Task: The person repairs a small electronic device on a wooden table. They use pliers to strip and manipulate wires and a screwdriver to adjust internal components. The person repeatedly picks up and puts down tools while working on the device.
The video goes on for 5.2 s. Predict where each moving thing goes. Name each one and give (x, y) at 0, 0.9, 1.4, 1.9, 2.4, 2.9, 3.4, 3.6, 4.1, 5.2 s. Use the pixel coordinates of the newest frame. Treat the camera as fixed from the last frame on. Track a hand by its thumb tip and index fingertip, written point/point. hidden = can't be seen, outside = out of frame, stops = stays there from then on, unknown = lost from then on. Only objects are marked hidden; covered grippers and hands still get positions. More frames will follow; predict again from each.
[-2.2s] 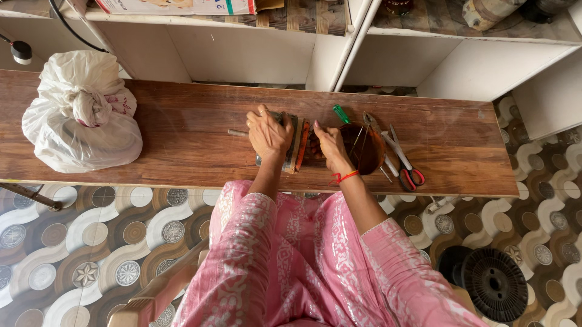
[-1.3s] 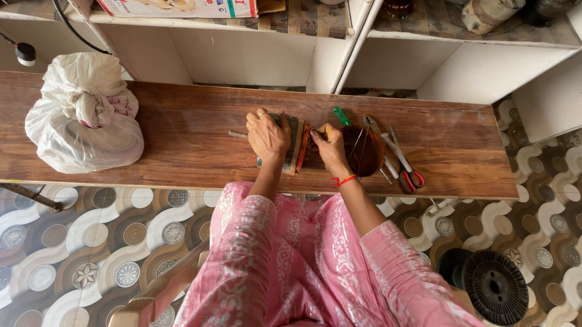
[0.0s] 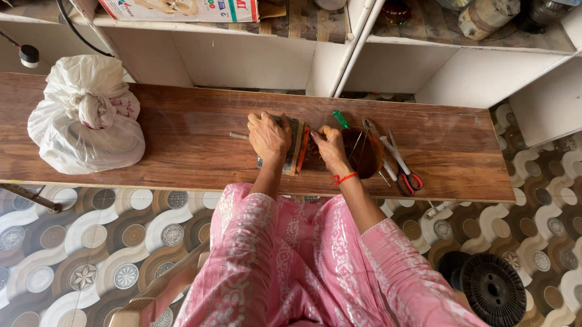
right hand: (311, 133)/(315, 141) (312, 128)/(312, 133) (319, 127)/(316, 141) (311, 135)/(312, 137) (312, 133)/(313, 137) (312, 129)/(316, 132) (322, 131)/(324, 131) (353, 130)/(354, 129) (363, 152)/(365, 148) (360, 157)/(361, 151)

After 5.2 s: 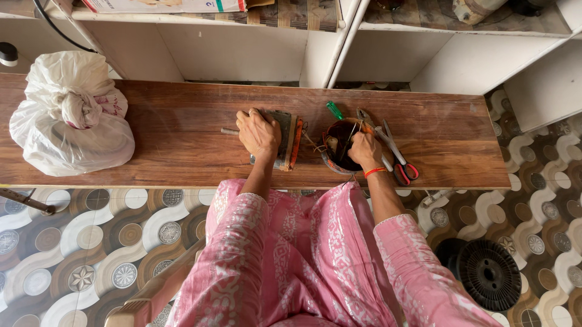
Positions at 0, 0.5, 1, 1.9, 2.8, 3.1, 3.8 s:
left hand: (265, 113)/(259, 120) (261, 107)/(257, 117) (261, 109)/(256, 117) (262, 110)/(255, 117) (262, 132)/(235, 150) (264, 131)/(260, 143) (263, 130)/(267, 132)
right hand: (354, 149)/(355, 143) (325, 129)/(325, 127) (307, 130)/(308, 127) (311, 125)/(310, 124) (289, 116)/(295, 119) (285, 111)/(290, 114) (287, 110)/(307, 114)

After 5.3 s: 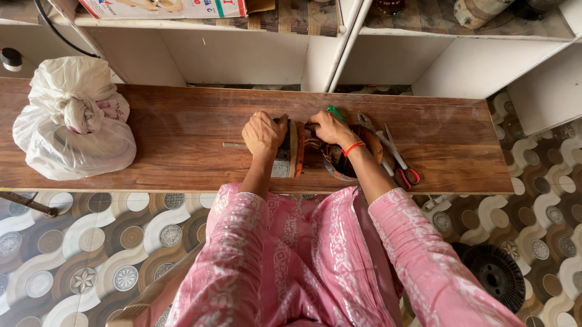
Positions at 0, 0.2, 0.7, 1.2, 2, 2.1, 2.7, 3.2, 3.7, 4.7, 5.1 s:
right hand: (320, 129)/(311, 125) (324, 130)/(310, 124) (323, 130)/(316, 129) (326, 129)/(320, 130) (327, 128)/(323, 130) (324, 125)/(322, 131) (324, 129)/(315, 129) (321, 127)/(321, 134) (325, 129)/(317, 130) (331, 133)/(327, 138) (317, 131)/(315, 131)

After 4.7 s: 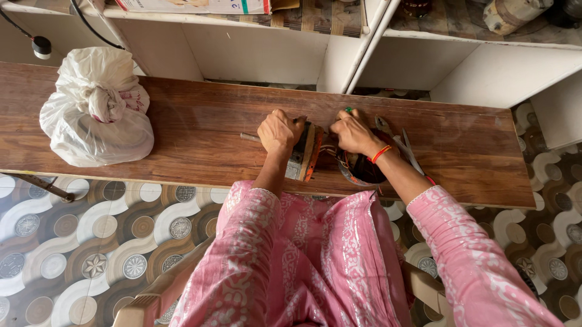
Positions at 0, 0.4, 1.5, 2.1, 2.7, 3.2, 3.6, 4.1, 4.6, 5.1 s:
white-handled pliers: (394, 141) (394, 141) (394, 141) (394, 141) (394, 141) (394, 141) (394, 141) (400, 145) (417, 141) (395, 168)
right hand: (347, 136)/(342, 140) (332, 133)/(330, 132) (337, 130)/(340, 139) (343, 134)/(333, 130) (369, 143)/(371, 138) (407, 142)/(403, 130) (403, 154)/(404, 142) (400, 159)/(400, 156) (410, 147)/(400, 144) (394, 160)/(373, 161)

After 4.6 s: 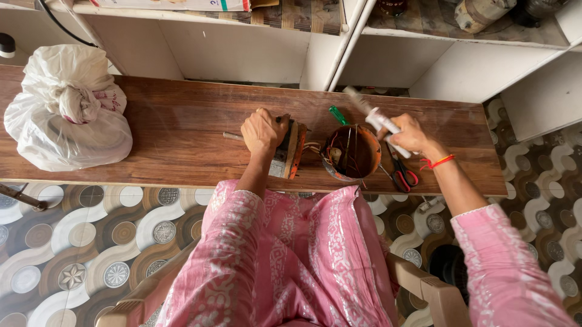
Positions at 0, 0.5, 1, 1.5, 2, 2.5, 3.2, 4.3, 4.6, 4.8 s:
white-handled pliers: (377, 119) hidden (353, 128) (351, 126) (345, 117) (347, 126) (342, 126) (384, 137) (388, 128) (377, 124)
left hand: (288, 118)/(269, 129) (290, 117)/(268, 127) (289, 119)/(269, 129) (289, 119)/(270, 129) (290, 119)/(269, 129) (288, 117)/(269, 127) (287, 117)/(268, 126) (308, 136)/(264, 100) (308, 134)/(264, 90) (306, 135)/(269, 91)
right hand: (392, 141)/(382, 139) (377, 154)/(356, 155) (376, 155)/(357, 157) (371, 156)/(352, 156) (369, 157)/(356, 158) (368, 162)/(360, 163) (366, 164)/(359, 168) stops

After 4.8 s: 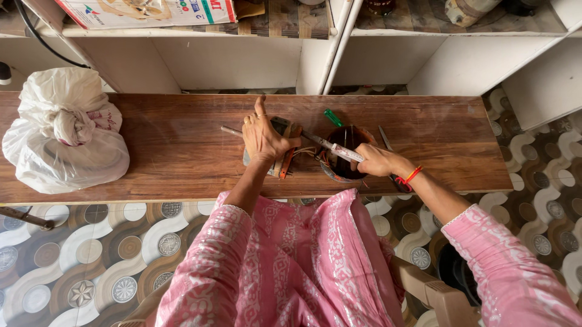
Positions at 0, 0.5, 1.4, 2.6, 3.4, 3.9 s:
white-handled pliers: (335, 149) (336, 144) (335, 144) (334, 143) (337, 133) (339, 133)
left hand: (300, 139)/(259, 97) (296, 110)/(259, 116) (291, 115)/(267, 120) stops
right hand: (362, 169)/(358, 168) (362, 166)/(358, 162) (360, 159)/(348, 164) (352, 158)/(350, 168) (362, 141)/(358, 121) (365, 136)/(368, 127)

